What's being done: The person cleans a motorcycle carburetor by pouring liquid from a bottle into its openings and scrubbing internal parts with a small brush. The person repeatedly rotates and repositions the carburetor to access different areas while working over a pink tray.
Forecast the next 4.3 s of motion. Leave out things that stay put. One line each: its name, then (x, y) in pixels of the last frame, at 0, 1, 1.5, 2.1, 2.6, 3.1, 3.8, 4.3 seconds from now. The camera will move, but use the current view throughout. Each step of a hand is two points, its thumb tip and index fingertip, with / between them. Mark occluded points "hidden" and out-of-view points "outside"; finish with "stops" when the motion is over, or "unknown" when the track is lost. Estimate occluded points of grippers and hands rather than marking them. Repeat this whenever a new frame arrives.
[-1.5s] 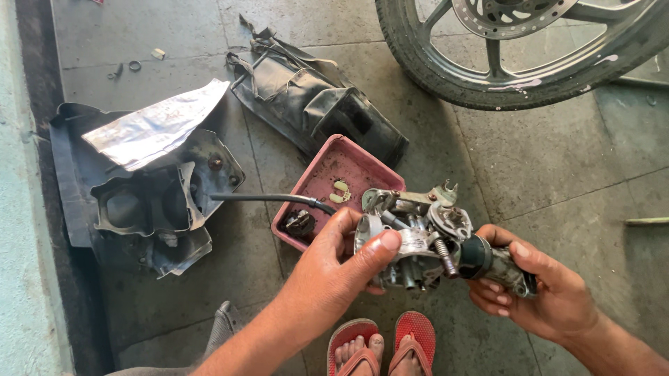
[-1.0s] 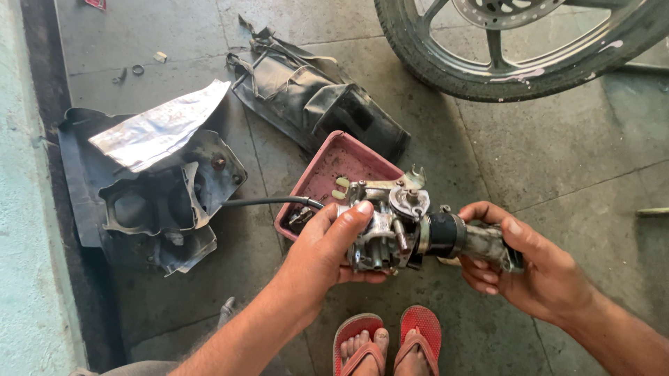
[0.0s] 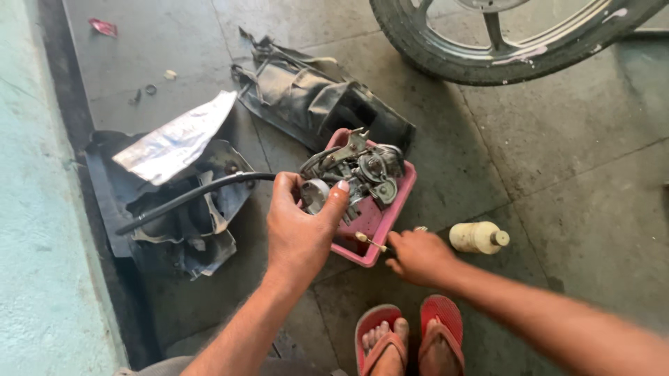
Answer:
metal carburetor with black hose and intake pipe: (350, 180) (308, 161) (320, 169) (320, 165) stops
cream and black toothbrush: (385, 249) (366, 222) (357, 224) (367, 224) (365, 224) (356, 224) (373, 227) (374, 224)
left hand: (345, 186)/(317, 191) (299, 174)/(279, 171) (309, 180)/(283, 174) (309, 180)/(282, 173) (308, 179)/(281, 173) (308, 178)/(281, 171) (308, 176)/(285, 173) (310, 174)/(287, 170)
right hand: (390, 263)/(396, 244) (350, 218)/(347, 212) (341, 216)/(341, 214) (347, 214)/(348, 209) (349, 215)/(345, 214) (343, 216)/(336, 218) (353, 215)/(356, 208) (354, 213)/(354, 207)

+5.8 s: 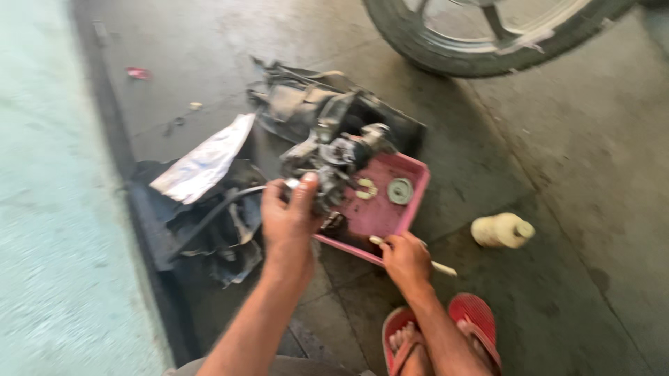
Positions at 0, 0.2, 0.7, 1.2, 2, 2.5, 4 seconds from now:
metal carburetor with black hose and intake pipe: (332, 167) (339, 173) (373, 183) (445, 175) (499, 234) (545, 295) (552, 291)
left hand: (310, 178)/(301, 178) (318, 176)/(311, 179) (341, 176)/(340, 174) (373, 167)/(411, 165) (413, 206)/(452, 211) (437, 241)/(474, 230) (430, 232)/(481, 223)
right hand: (382, 242)/(386, 240) (403, 229)/(406, 226) (464, 171)/(435, 156) (548, 174)/(554, 169) (608, 231)/(614, 234) outside outside

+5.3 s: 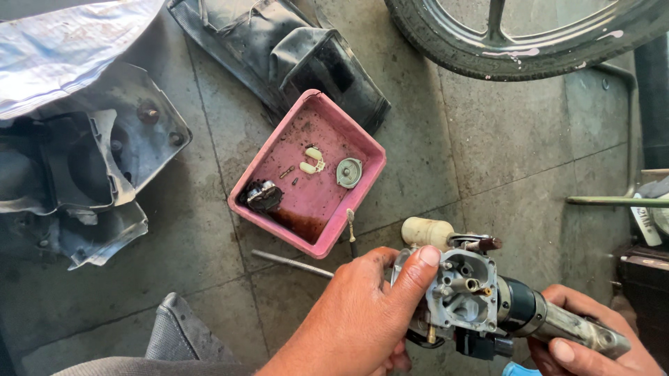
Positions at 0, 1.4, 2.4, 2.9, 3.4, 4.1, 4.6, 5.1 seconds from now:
metal carburetor with black hose and intake pipe: (478, 298) (456, 294) (456, 293) (460, 294) (463, 308) (463, 307) (459, 302) (455, 292)
left hand: (432, 251)/(419, 292) (415, 251)/(398, 281) (417, 253)/(404, 275) (422, 264)/(412, 269) (433, 290)/(433, 249) (420, 296)/(427, 250) (413, 278)/(433, 244) (419, 274)/(423, 236)
right hand: (548, 336)/(540, 316) (520, 343)/(513, 324) (516, 343)/(512, 321) (514, 342)/(515, 317) (529, 359)/(538, 321) (542, 366)/(548, 323) (545, 369)/(550, 323) (518, 344)/(528, 305)

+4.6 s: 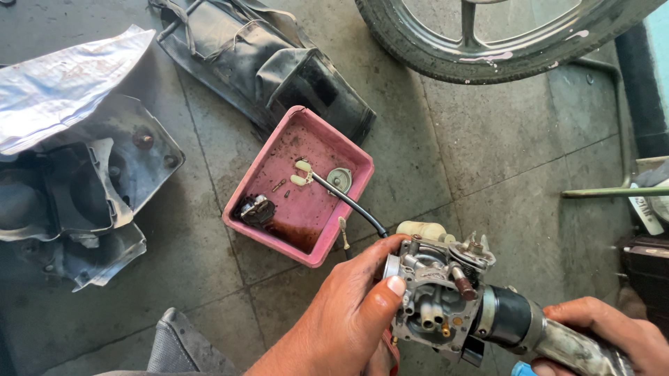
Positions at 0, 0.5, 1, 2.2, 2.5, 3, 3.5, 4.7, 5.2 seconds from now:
metal carburetor with black hose and intake pipe: (455, 301) (450, 291) (448, 269) (447, 240) (448, 233) (429, 225) (386, 205) (350, 177) (334, 165)
cream and black toothbrush: (346, 240) (346, 240) (346, 240) hidden hidden hidden hidden (366, 254) (355, 242)
cream plastic carburetor float: (302, 173) (302, 173) (302, 173) hidden hidden (313, 194) hidden hidden hidden
left hand: (395, 277)/(420, 244) (403, 274)/(410, 237) (400, 245)/(403, 229) (390, 202)/(407, 202) (402, 197)/(413, 198) (385, 192)/(394, 193) (338, 177)/(356, 173) (288, 146)/(330, 138) (268, 134)/(308, 114)
right hand: (549, 364)/(550, 318) (520, 341)/(527, 301) (499, 308)/(507, 284) (291, 164)/(293, 142) (299, 168)/(300, 156) (311, 197)/(319, 200) (302, 200)/(313, 185) (337, 212)/(332, 215) (331, 232)/(329, 224)

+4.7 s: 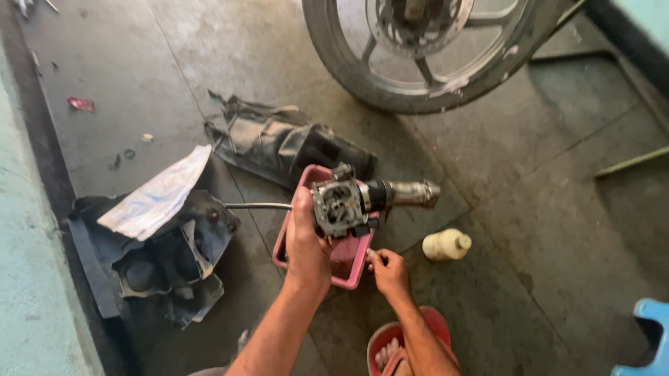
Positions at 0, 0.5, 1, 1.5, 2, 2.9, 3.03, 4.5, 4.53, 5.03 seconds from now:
metal carburetor with black hose and intake pipe: (353, 204) (338, 197) (344, 197) (342, 198) (344, 196) (335, 206) (332, 206) (330, 203) (329, 203) (331, 195)
cream and black toothbrush: (383, 261) (378, 257) (363, 263) (368, 269) (379, 262) (404, 218) (400, 214) (382, 217) (385, 215) (471, 116)
left hand: (301, 192)/(332, 180) (285, 187)/(312, 168) (294, 185)/(320, 173) (293, 188)/(316, 172) (297, 188)/(317, 174) (299, 193)/(306, 187) (296, 190)/(304, 185) (305, 177)/(299, 183) (305, 176)/(299, 183) (299, 170)/(298, 180)
right hand: (368, 243)/(366, 247) (369, 263)/(366, 256) (347, 266)/(347, 266) (345, 269)/(346, 269) (345, 254)/(350, 252) (381, 213)/(385, 207) (373, 208)/(375, 201) (359, 204)/(364, 205) (359, 204)/(363, 204) (456, 105)/(460, 111)

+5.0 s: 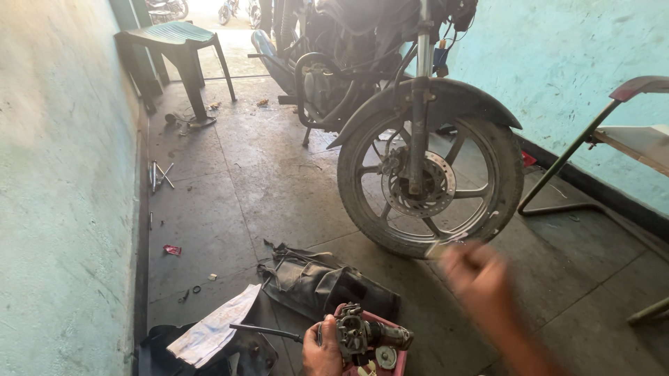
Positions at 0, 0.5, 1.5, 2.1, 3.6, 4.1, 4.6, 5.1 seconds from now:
metal carburetor with black hose and intake pipe: (359, 333) (361, 336) (353, 339) (353, 335) (341, 330) stops
cream and black toothbrush: (460, 263) (462, 258) (468, 244) outside outside (368, 370) (363, 365) (363, 364)
left hand: (331, 307)/(328, 318) (330, 308)/(331, 320) (320, 307)/(325, 318) (316, 301)/(325, 315) (341, 324)/(320, 318) (341, 322)/(320, 317) (347, 320)/(326, 316) (347, 319)/(326, 318)

